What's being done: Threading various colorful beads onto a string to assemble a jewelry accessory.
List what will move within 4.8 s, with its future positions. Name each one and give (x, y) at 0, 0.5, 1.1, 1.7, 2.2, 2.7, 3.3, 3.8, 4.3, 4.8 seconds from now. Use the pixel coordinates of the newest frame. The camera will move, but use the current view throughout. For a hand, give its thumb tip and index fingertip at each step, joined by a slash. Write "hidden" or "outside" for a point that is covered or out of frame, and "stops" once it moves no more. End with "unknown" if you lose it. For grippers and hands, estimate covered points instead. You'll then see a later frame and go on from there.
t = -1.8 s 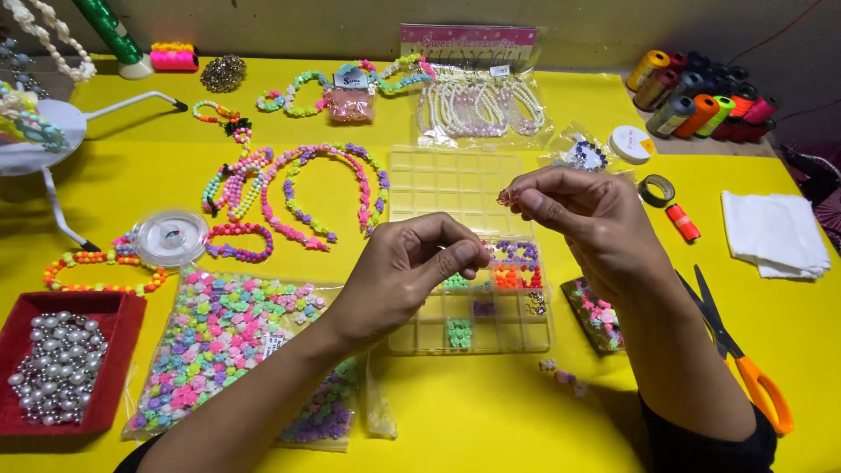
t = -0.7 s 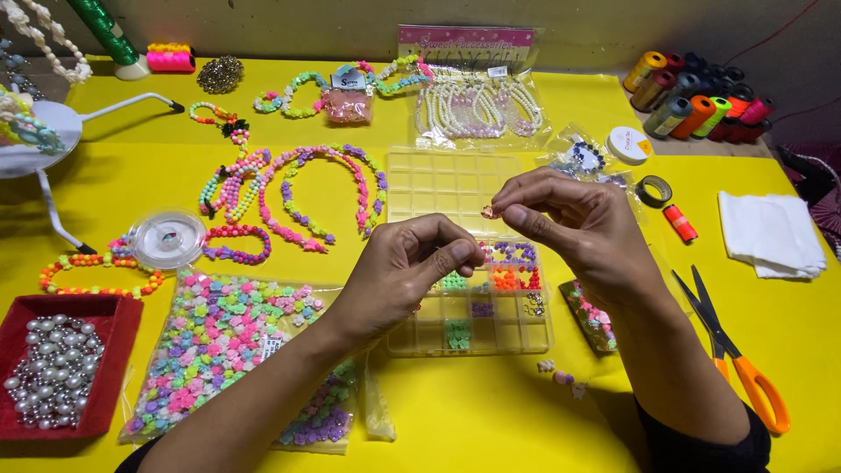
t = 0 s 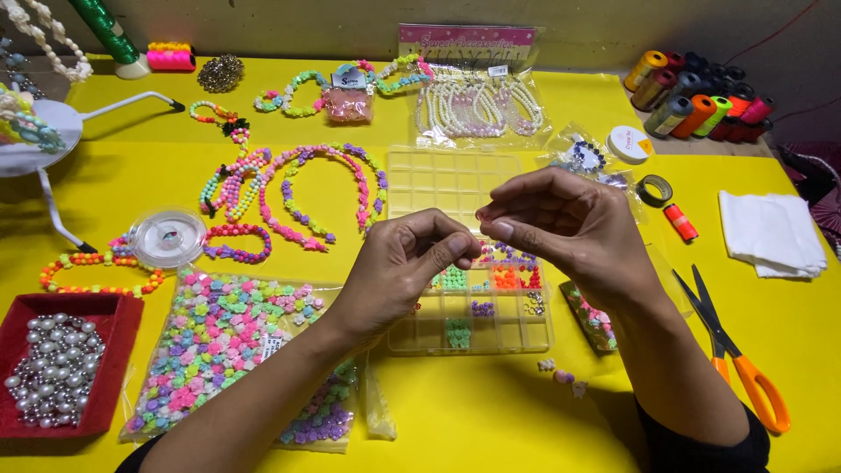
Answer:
clear string with red and pink beads: (415, 307) (415, 309) (414, 311) hidden hidden hidden (478, 309) (459, 310) (439, 312) (460, 307)
translucent reddish bead: (482, 214) (480, 230) (472, 226) (471, 228) hidden hidden hidden hidden hidden hidden
left hand: (470, 240)/(477, 249) (469, 239)/(475, 248) (469, 239)/(477, 246) (472, 244)/(478, 252) (472, 243)/(481, 252) (474, 245)/(477, 259) (483, 259)/(492, 261) (487, 265)/(500, 264) (477, 259)/(483, 261) (465, 248)/(473, 245)
right hand: (494, 238)/(496, 204) (489, 249)/(476, 210) (483, 242)/(474, 222) (489, 227)/(470, 231) (480, 249)/(471, 220) (505, 231)/(504, 226) (540, 238)/(538, 229) (503, 265)/(507, 254) (469, 312)/(458, 264) (430, 291)/(427, 282)

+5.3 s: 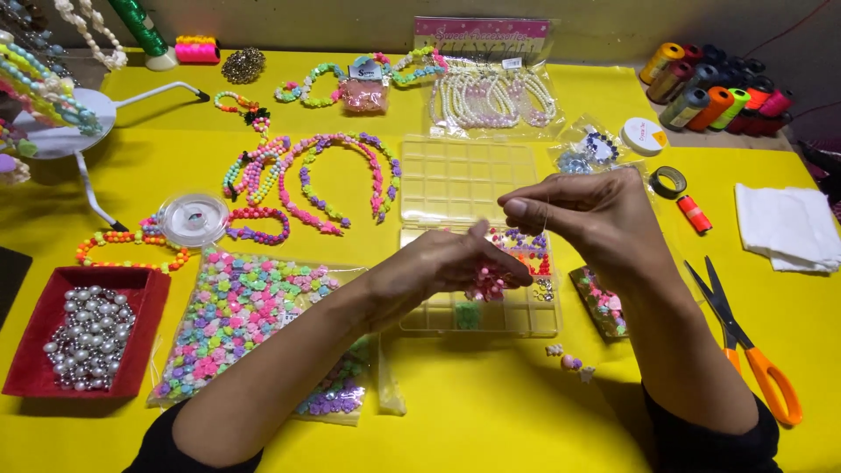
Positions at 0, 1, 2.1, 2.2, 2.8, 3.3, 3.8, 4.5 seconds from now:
clear string with red and pink beads: (489, 280) (482, 258) (392, 306) (391, 306) (391, 302) (394, 308) (396, 312) (448, 373)
left hand: (490, 223)/(523, 274) (497, 238)/(512, 239) (398, 275)/(415, 281) (398, 273)/(414, 279) (391, 271)/(412, 274) (399, 276)/(417, 282) (401, 280)/(419, 284) (459, 344)/(475, 353)
right hand: (510, 211)/(507, 197) (492, 211)/(491, 202) (439, 241)/(438, 237) (441, 241)/(437, 238) (437, 241)/(436, 237) (442, 235)/(440, 235) (449, 222)/(446, 213) (481, 332)/(482, 339)

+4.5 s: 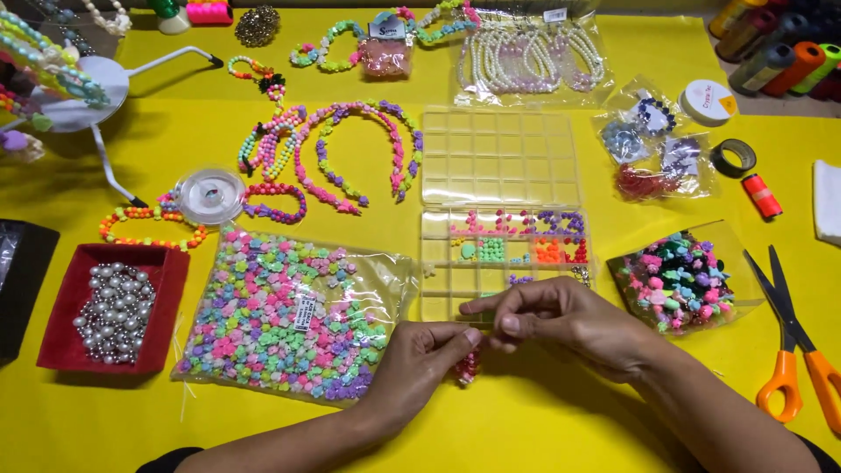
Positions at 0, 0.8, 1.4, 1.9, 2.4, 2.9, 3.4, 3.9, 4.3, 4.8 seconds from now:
clear string with red and pink beads: (467, 367) (474, 364) (468, 358) (470, 354) (470, 354) (477, 367) (473, 355) (470, 350) (468, 342) (467, 342)
left hand: (479, 337)/(496, 347) (470, 343)/(482, 303) (467, 269)/(478, 281) (429, 262)/(461, 248) (431, 251)/(439, 180) (495, 326)/(504, 262) (491, 306)/(491, 312) (478, 291)/(480, 292) stops
right hand: (503, 329)/(504, 336) (492, 334)/(486, 346) (497, 327)/(489, 334) (504, 306)/(495, 310) (515, 300)/(506, 299) (520, 307)/(507, 306) (539, 280)/(527, 282) (543, 269)/(539, 255) (488, 365)/(459, 353) (481, 365)/(465, 352)

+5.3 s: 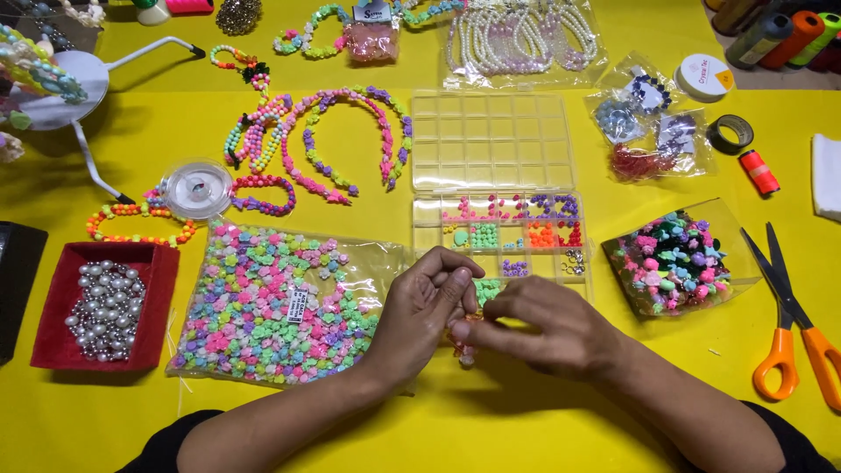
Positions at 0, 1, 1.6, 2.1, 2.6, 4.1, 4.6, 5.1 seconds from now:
small pink bead: hidden hidden hidden (511, 267) (509, 268) (491, 301) (466, 313) (441, 324)
left hand: (468, 275)/(481, 277) (497, 316)/(500, 281) (485, 300)/(481, 296) (484, 303)/(480, 306) (483, 302)/(477, 309) (486, 308)/(481, 312) (496, 312)/(497, 312) (458, 278)/(454, 263)
right hand: (480, 332)/(460, 325) (491, 308)/(476, 308) (507, 299)/(505, 289) (519, 277)/(513, 256) (516, 279)/(509, 265) (499, 306)/(497, 300) (498, 292)/(499, 281) (488, 230)/(491, 224)

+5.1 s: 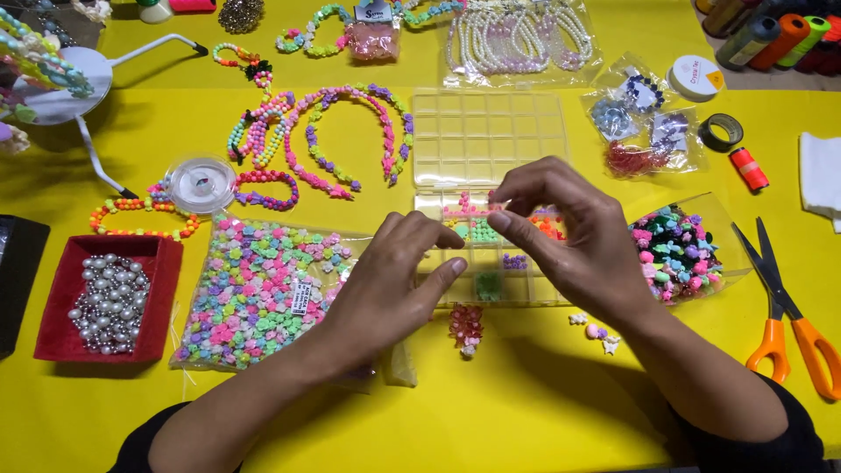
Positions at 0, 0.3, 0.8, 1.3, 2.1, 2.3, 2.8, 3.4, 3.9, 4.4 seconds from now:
left hand: (462, 266)/(458, 252) (448, 257)/(449, 256) (470, 297)/(473, 294) (430, 244)/(436, 251) (459, 252)/(467, 230) (424, 247)/(438, 203) (487, 282)/(491, 275) (478, 292)/(487, 291) (463, 287)/(470, 296) (455, 274)/(464, 295)
right hand: (493, 218)/(495, 212) (485, 274)/(507, 277) (487, 258)/(487, 258) (457, 276)/(467, 274) (473, 294)/(475, 290) (476, 291)/(478, 285) (482, 302)/(484, 293) outside outside outside

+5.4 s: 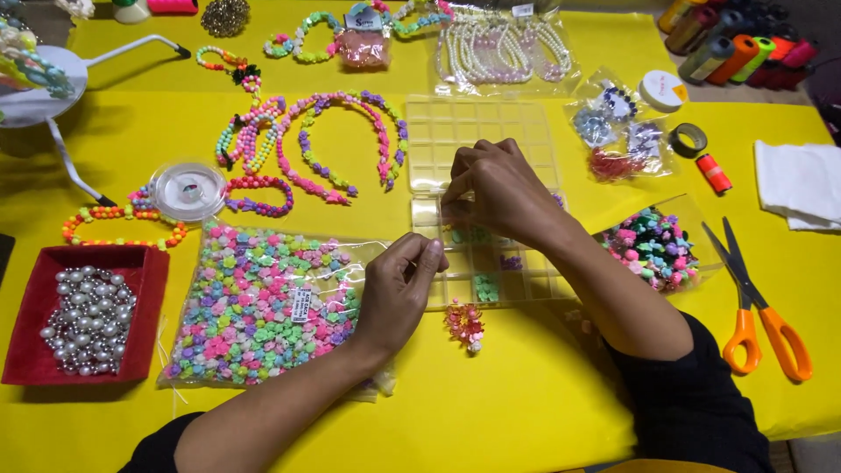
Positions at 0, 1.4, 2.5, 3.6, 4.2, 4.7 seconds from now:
small pink bead: hidden (512, 250) (523, 246) (516, 252) (500, 269) hidden
left hand: (435, 244)/(448, 267) (474, 280)/(463, 301) (472, 278)/(465, 299) (474, 291)/(465, 300) (475, 295)/(469, 295) (459, 272)/(455, 283)
right hand: (452, 214)/(449, 210) (520, 253)/(516, 241) (528, 251)/(525, 229) (522, 259)/(524, 235) (506, 279)/(504, 255) (534, 280)/(536, 270)

